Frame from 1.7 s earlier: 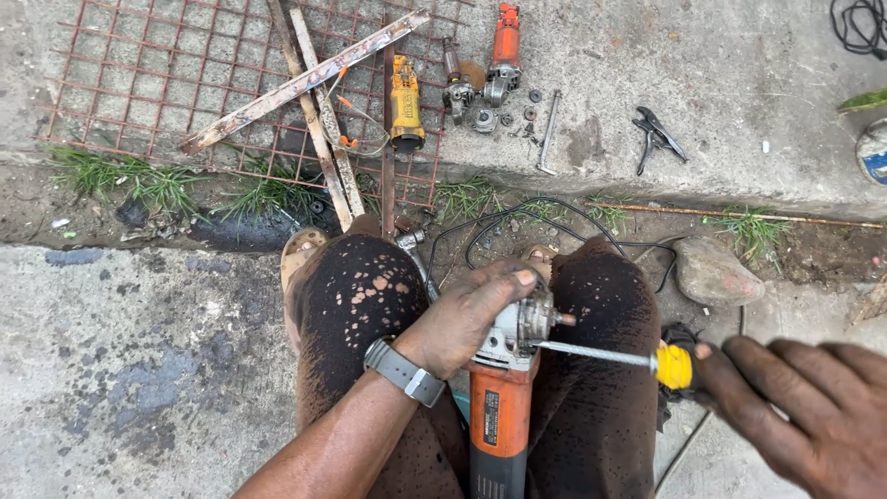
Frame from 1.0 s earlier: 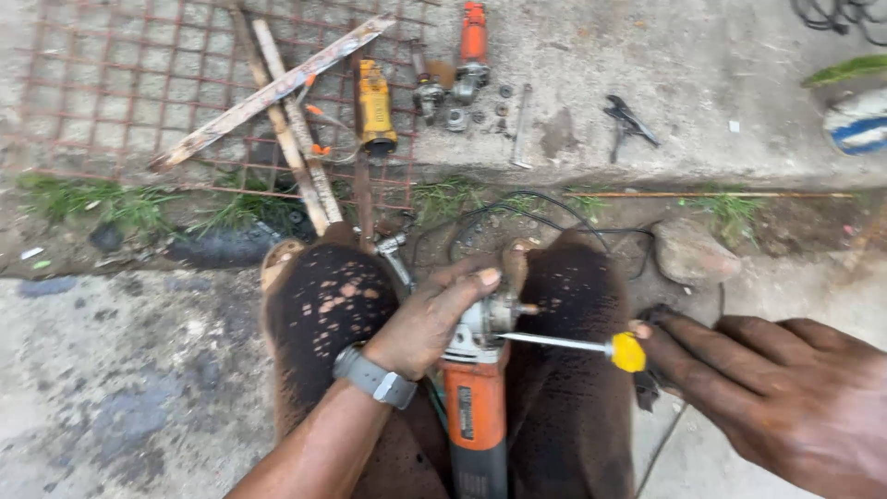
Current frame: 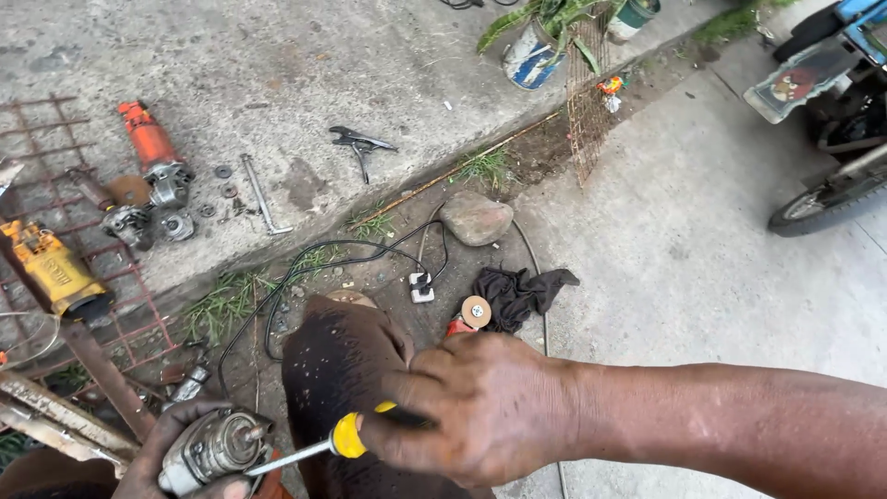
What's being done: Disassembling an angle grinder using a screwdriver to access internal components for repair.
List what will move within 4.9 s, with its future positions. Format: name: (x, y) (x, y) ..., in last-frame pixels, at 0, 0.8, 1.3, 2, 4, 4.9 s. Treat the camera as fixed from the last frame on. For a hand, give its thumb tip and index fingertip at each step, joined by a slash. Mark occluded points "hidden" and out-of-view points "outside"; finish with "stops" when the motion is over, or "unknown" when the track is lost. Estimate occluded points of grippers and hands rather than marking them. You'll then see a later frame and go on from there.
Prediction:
orange and black angle grinder: (247, 478) outside outside outside (201, 473) outside
yellow and black screwdriver: (346, 437) (367, 416) (376, 412) (331, 449) (331, 461) (413, 368)
left hand: (242, 488)/(220, 412) (201, 433)/(236, 392) (201, 432)/(241, 393) outside/(213, 414) outside/(204, 432) (189, 415)/(232, 406)
right hand: (409, 441)/(369, 426) (436, 409)/(385, 396) (439, 411)/(395, 393) (393, 441)/(358, 427) (401, 451)/(359, 430) (463, 372)/(425, 348)

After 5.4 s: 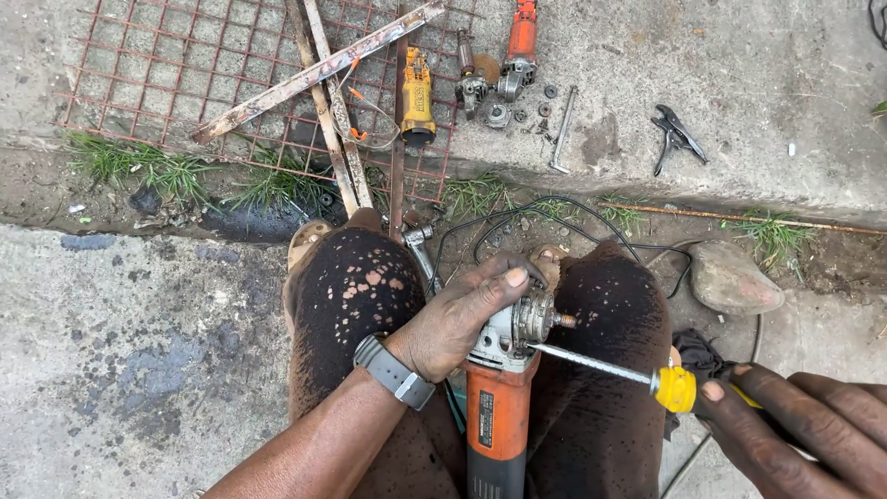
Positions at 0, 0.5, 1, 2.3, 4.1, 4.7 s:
orange and black angle grinder: (499, 395) (497, 401) (494, 404) (494, 396) (450, 418) (485, 411)
yellow and black screwdriver: (674, 388) (677, 393) (671, 399) (687, 362) (682, 321) (703, 357)
left hand: (515, 279)/(538, 282) (516, 286)/(546, 285) (514, 285)/(534, 291) (516, 284)/(535, 286) (475, 312)/(504, 298) (503, 283)/(516, 319)
right hand: (719, 420)/(713, 393) (717, 434)/(711, 398) (711, 448)/(706, 396) (743, 397)/(740, 379) (739, 353)/(714, 312) (763, 409)/(749, 361)

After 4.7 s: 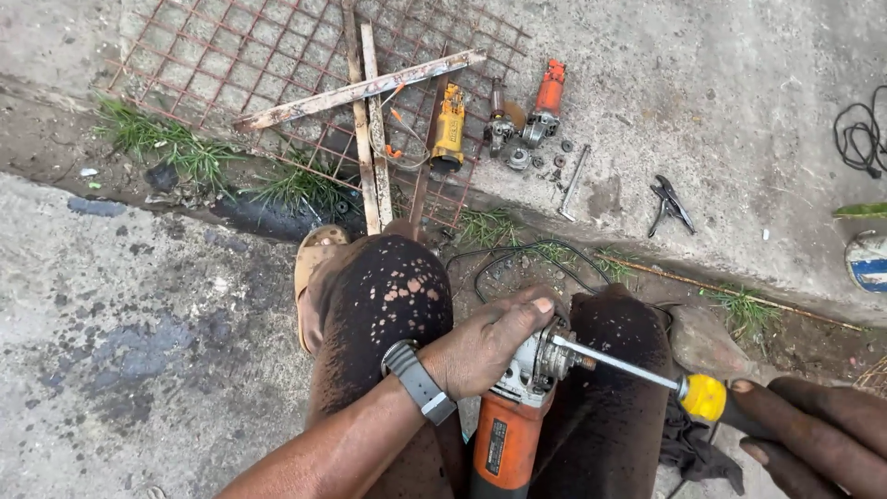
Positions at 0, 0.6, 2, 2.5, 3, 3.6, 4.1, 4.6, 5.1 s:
orange and black angle grinder: (510, 423) (512, 427) (512, 426) (510, 424) (517, 404) (495, 410) (504, 414) stops
yellow and black screwdriver: (701, 396) (711, 399) (700, 403) (694, 389) (687, 364) (674, 319) (679, 390) (684, 389) (695, 385)
left hand: (539, 303)/(542, 340) (542, 310)/(557, 334) (540, 307)/(550, 337) (549, 322)/(559, 327) (545, 326)/(548, 326) (519, 306)/(536, 314) (534, 308)/(548, 321) stops
right hand: (755, 448)/(744, 402) (754, 443)/(751, 414) (755, 415)/(725, 385) (739, 436)/(728, 388) unknown

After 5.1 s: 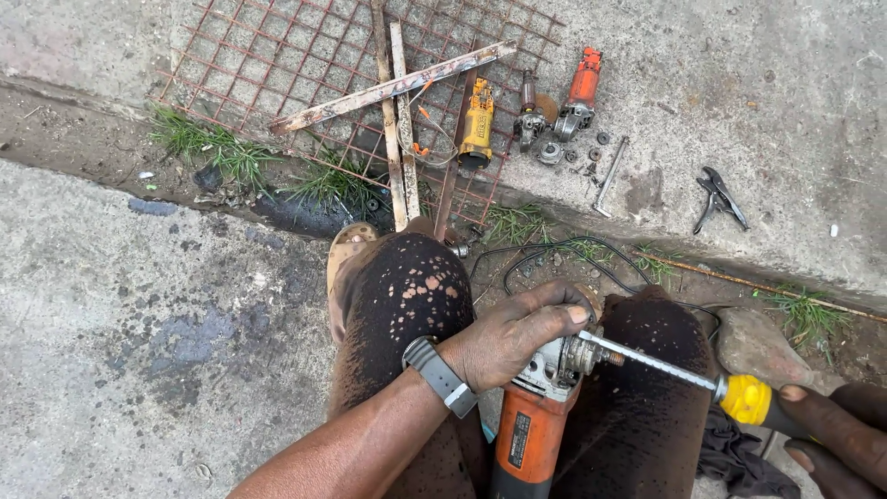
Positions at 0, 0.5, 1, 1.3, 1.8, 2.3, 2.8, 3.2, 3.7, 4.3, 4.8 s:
yellow and black screwdriver: (743, 398) (737, 404) (722, 398) (718, 412) (704, 440) (700, 449) (708, 442) (707, 438) (705, 438) (721, 428) (728, 422)
left hand: (572, 311)/(587, 324) (570, 312)/(589, 322) (564, 306)/(581, 313) (562, 312)/(586, 321) (558, 321)/(580, 326) (559, 326)/(583, 327) (558, 326)/(581, 325) (560, 326)/(581, 325) (563, 325)/(585, 326) (575, 321)/(592, 332) (574, 315)/(590, 330)
right hand: (796, 451)/(790, 404) (783, 456)/(779, 403) (763, 457)/(763, 393) (768, 471)/(767, 412) outside/(764, 439) outside/(748, 450) outside/(762, 440) (751, 496)/(768, 446) (754, 493)/(772, 455) (759, 486)/(774, 430) (808, 497)/(801, 458)

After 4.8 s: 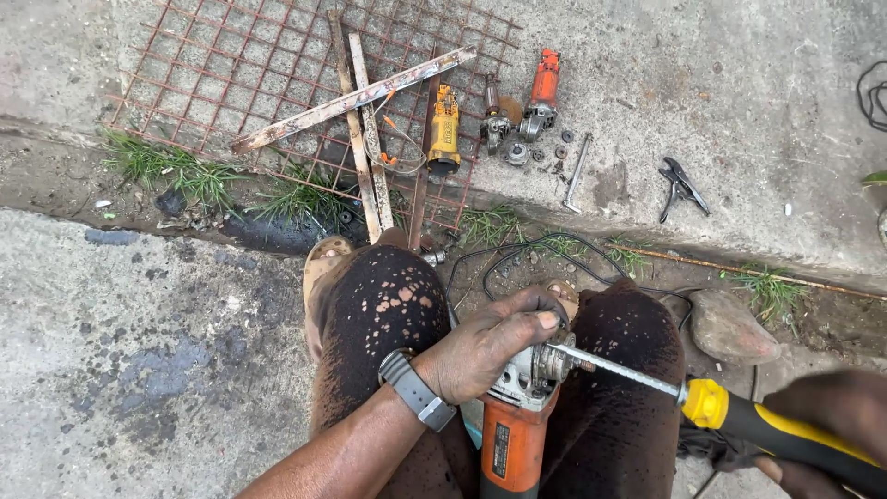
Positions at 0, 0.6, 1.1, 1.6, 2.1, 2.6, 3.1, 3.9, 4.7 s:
yellow and black screwdriver: (704, 403) (708, 378) (698, 381) (691, 386) (692, 392) (700, 399) (696, 390) (672, 415) (665, 414)
left hand: (542, 317)/(560, 328) (538, 315)/(563, 314) (535, 309)/(563, 311) (543, 318)/(559, 323) (539, 315)/(561, 325) (539, 318)/(554, 339) (537, 309)/(557, 321) (527, 291)/(537, 322) (521, 299)/(526, 320)
right hand: (783, 469)/(773, 432) (772, 438)/(768, 387) (752, 433)/(746, 375) (731, 438)/(736, 392) (742, 433)/(731, 387) (748, 448)/(747, 396) (753, 433)/(727, 401) (717, 465)/(720, 419) (725, 453)/(715, 430)

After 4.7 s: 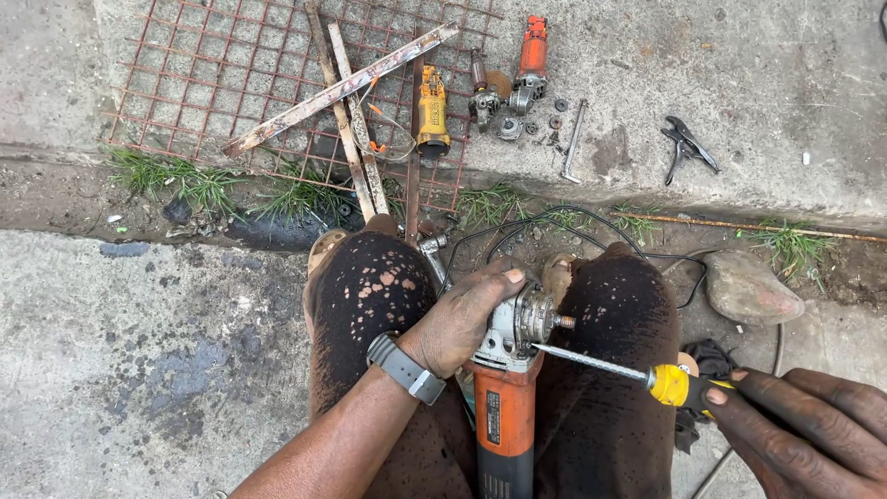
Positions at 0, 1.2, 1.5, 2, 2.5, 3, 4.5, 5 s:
orange and black angle grinder: (506, 396) (507, 400) (506, 398) (507, 396) (507, 401) (506, 399) (497, 392) (486, 359)
yellow and black screwdriver: (668, 384) (671, 388) (664, 391) (664, 392) (670, 404) (667, 397) (590, 301) (587, 327)
left hand: (512, 276)/(519, 296) (519, 282)/(527, 309) (519, 282)/(531, 310) (521, 279)/(528, 305) (524, 287)/(533, 314) (520, 279)/(521, 309) (516, 265)/(526, 261) (514, 330)/(498, 262)
right hand: (730, 420)/(718, 398) (747, 426)/(712, 423) (720, 430)/(703, 409) (734, 434)/(713, 422) (718, 444)/(716, 421) (728, 446)/(705, 391) (556, 312)/(561, 319) (561, 339)/(547, 337)

